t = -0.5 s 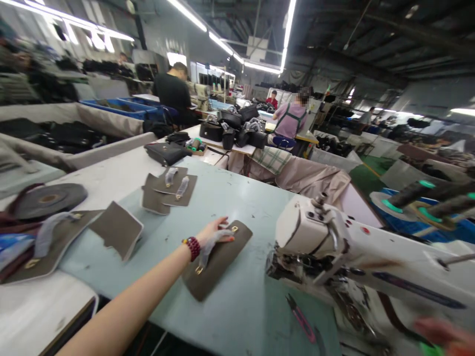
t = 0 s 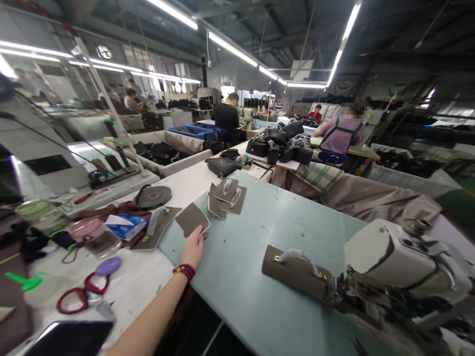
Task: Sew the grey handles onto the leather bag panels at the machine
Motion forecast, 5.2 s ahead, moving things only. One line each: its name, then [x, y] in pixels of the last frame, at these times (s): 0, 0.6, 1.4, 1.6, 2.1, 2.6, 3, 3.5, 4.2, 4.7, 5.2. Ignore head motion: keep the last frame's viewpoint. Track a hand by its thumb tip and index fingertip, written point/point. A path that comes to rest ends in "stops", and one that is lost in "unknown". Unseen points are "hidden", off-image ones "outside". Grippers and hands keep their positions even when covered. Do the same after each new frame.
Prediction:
grey leather panel with wrapped handle: [192, 220] [269, 324] [270, 299] [288, 272] [301, 256] [303, 258] [305, 266] [303, 261] [301, 256] [294, 264] [303, 302]
left hand: [206, 234]/[204, 226] [251, 288]/[250, 272] [259, 256]/[260, 254] [289, 273]/[288, 266] [316, 267]/[310, 256] [318, 269]/[313, 259] [321, 287]/[315, 289] [321, 286]/[316, 287] [320, 281]/[310, 285] [325, 298]/[320, 311] [353, 353]/outside

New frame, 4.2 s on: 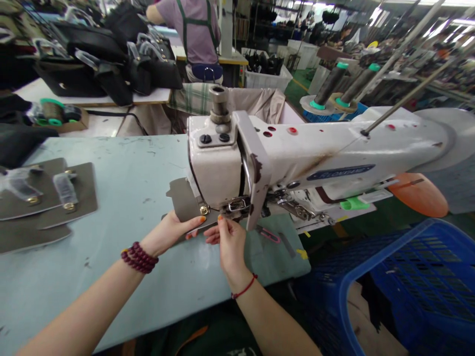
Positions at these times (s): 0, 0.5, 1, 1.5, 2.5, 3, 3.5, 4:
grey leather panel with wrapped handle: [188, 223] [188, 223] [188, 223] [198, 209] [97, 227] hidden hidden hidden
grey leather panel with wrapped handle: [190, 203] [182, 220] [200, 247] [201, 242] [201, 242] [200, 239] [180, 246] [182, 238]
pink thread snips: [269, 235] [269, 235] [269, 235] [268, 234] [266, 254] [268, 242] stops
left hand: [206, 219]/[198, 229] [212, 232]/[211, 246] [242, 252]/[248, 266] [196, 209]/[191, 207] [103, 208]/[94, 206] [210, 264]/[202, 242] [215, 240]/[217, 217] [215, 231]/[214, 214]
right hand: [222, 216]/[210, 230] [222, 218]/[219, 236] [237, 221]/[242, 240] [276, 238]/[270, 233] [267, 253]/[262, 258] [240, 235]/[233, 235] [230, 233]/[230, 249] [230, 225]/[232, 242]

